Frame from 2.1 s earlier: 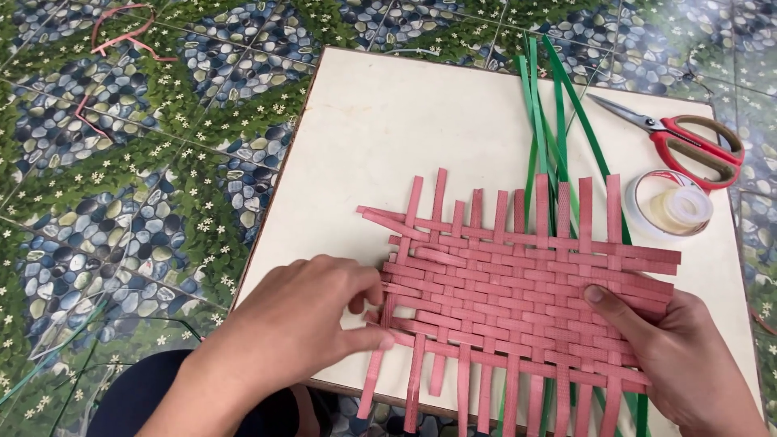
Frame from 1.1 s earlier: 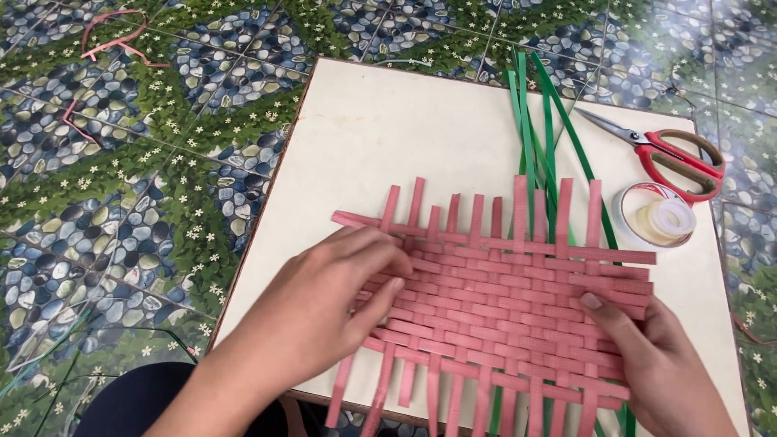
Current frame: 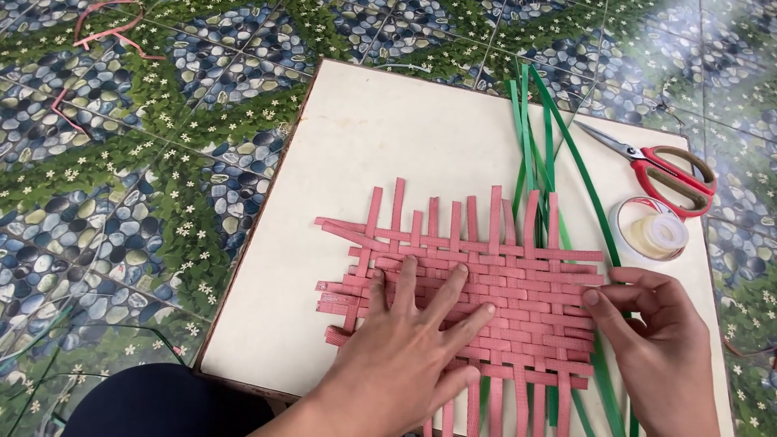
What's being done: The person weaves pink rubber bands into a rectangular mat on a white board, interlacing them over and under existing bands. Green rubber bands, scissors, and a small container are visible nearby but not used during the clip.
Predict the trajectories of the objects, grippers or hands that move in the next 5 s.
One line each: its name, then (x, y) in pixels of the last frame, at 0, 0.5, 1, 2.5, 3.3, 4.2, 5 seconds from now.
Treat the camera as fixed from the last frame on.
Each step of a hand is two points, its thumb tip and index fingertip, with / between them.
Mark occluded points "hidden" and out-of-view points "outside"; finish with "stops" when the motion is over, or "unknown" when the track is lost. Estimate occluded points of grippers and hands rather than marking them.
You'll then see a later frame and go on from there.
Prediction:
pink woven mat: (469, 311) (467, 311) (469, 310) (453, 295) stops
left hand: (479, 372)/(494, 307) (489, 393)/(492, 305) (474, 395)/(479, 294) (429, 271)/(448, 191) (456, 241)/(474, 208) (458, 269)/(461, 253) (450, 280)/(441, 265)
right hand: (593, 297)/(606, 283) (600, 284)/(628, 275) (629, 286)/(602, 269) (570, 295)/(594, 240) (466, 343)/(471, 280) stops

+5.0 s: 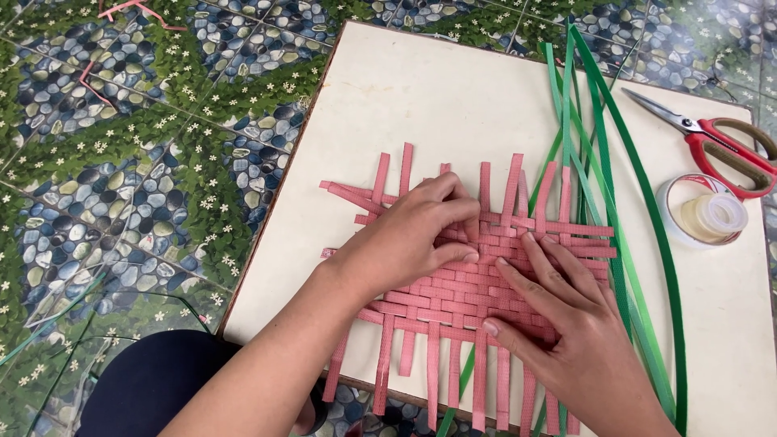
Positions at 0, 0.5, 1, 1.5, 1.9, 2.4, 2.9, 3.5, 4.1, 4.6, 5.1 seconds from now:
left hand: (477, 260)/(468, 244) (479, 261)/(464, 242) (473, 229)/(484, 223) (457, 250)/(470, 241) (461, 253)/(472, 246) (466, 249)/(467, 254) (461, 257)/(464, 258) (464, 271)/(476, 250) (466, 240)/(483, 233) (467, 238)/(469, 227) (472, 248)/(464, 232)

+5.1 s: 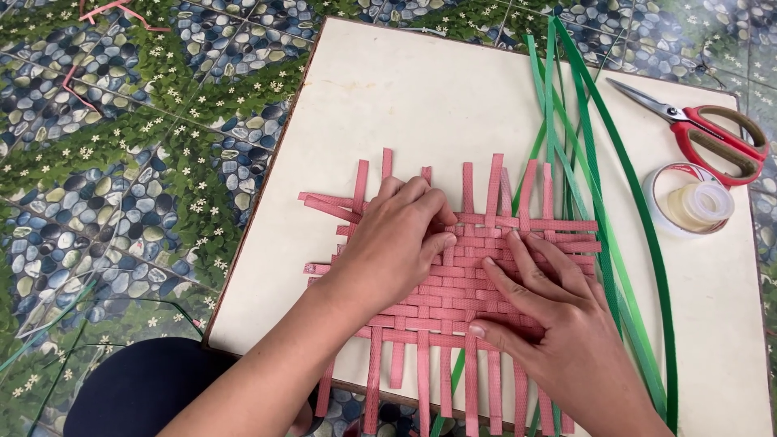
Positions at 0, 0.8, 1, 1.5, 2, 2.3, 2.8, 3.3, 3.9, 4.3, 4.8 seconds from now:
left hand: (458, 245)/(451, 228) (472, 288)/(452, 231) (480, 293)/(457, 226) (471, 285)/(455, 228) (471, 293)/(454, 230) (481, 287)/(454, 225) (456, 286)/(451, 236) (445, 426)/(455, 337) (459, 326)/(442, 301) (454, 311)/(433, 323) (456, 358)/(440, 320)

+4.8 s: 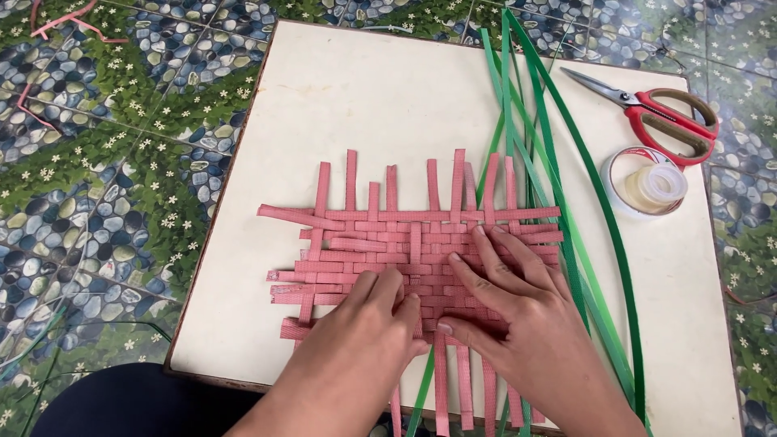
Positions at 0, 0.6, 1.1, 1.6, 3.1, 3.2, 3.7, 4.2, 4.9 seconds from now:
left hand: (426, 356)/(409, 319) (382, 349)/(404, 305) (377, 348)/(405, 321) (395, 346)/(407, 329) (400, 342)/(411, 335) (399, 344)/(408, 346) (397, 348)/(411, 305) (396, 337)/(409, 312) (390, 337)/(405, 325)

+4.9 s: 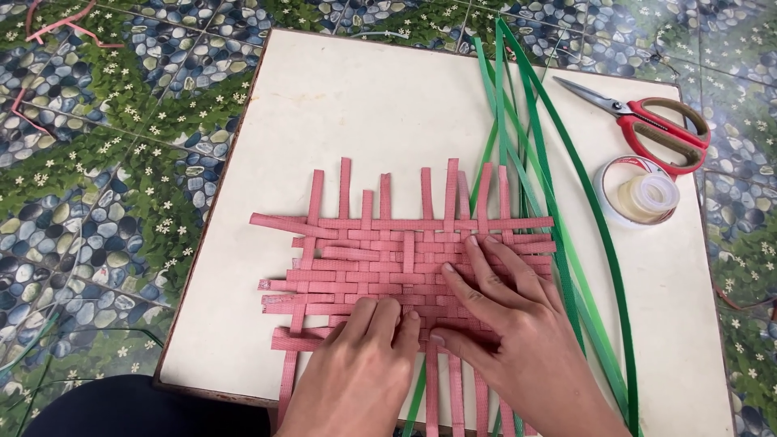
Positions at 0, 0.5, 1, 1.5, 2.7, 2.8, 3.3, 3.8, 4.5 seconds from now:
pink woven mat: (414, 283) (415, 283) (414, 284) (415, 283) (415, 292) (412, 291) (420, 280) (431, 260) (432, 289)
left hand: (382, 346)/(398, 334) (356, 346)/(392, 297) (415, 334)/(390, 315) (417, 339)/(388, 307) (282, 267)/(290, 279) (298, 275)/(290, 294) (298, 247)/(286, 266) (280, 225)/(276, 247) (276, 212)/(282, 198)
right hand: (438, 338)/(443, 272) (439, 337)/(443, 273) (439, 337)/(443, 275) (441, 335)/(442, 273) (598, 246)/(585, 258) (598, 245)/(582, 257) (615, 241)/(589, 246) (607, 247)/(568, 240) (567, 266)/(541, 250)

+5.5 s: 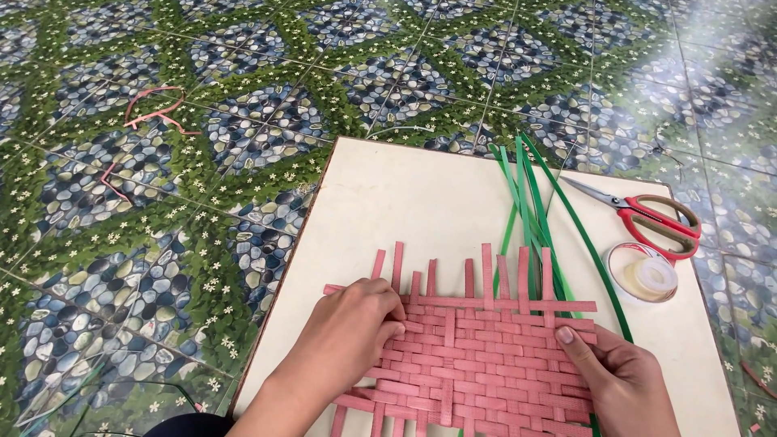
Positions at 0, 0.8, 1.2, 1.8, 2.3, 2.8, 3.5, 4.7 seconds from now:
left hand: (399, 326)/(396, 323) (397, 327)/(397, 326) (397, 326)/(395, 324) (392, 324)/(396, 323) (408, 341)/(381, 330) (346, 309)/(320, 297) (363, 324)/(337, 281) (368, 330)/(374, 329)
right hand: (562, 331)/(543, 327) (560, 331)/(540, 327) (560, 333)/(539, 332) (559, 333)/(537, 333) (561, 334)/(543, 330) (564, 335)/(544, 329) (565, 332)/(546, 331) (563, 335)/(551, 348)

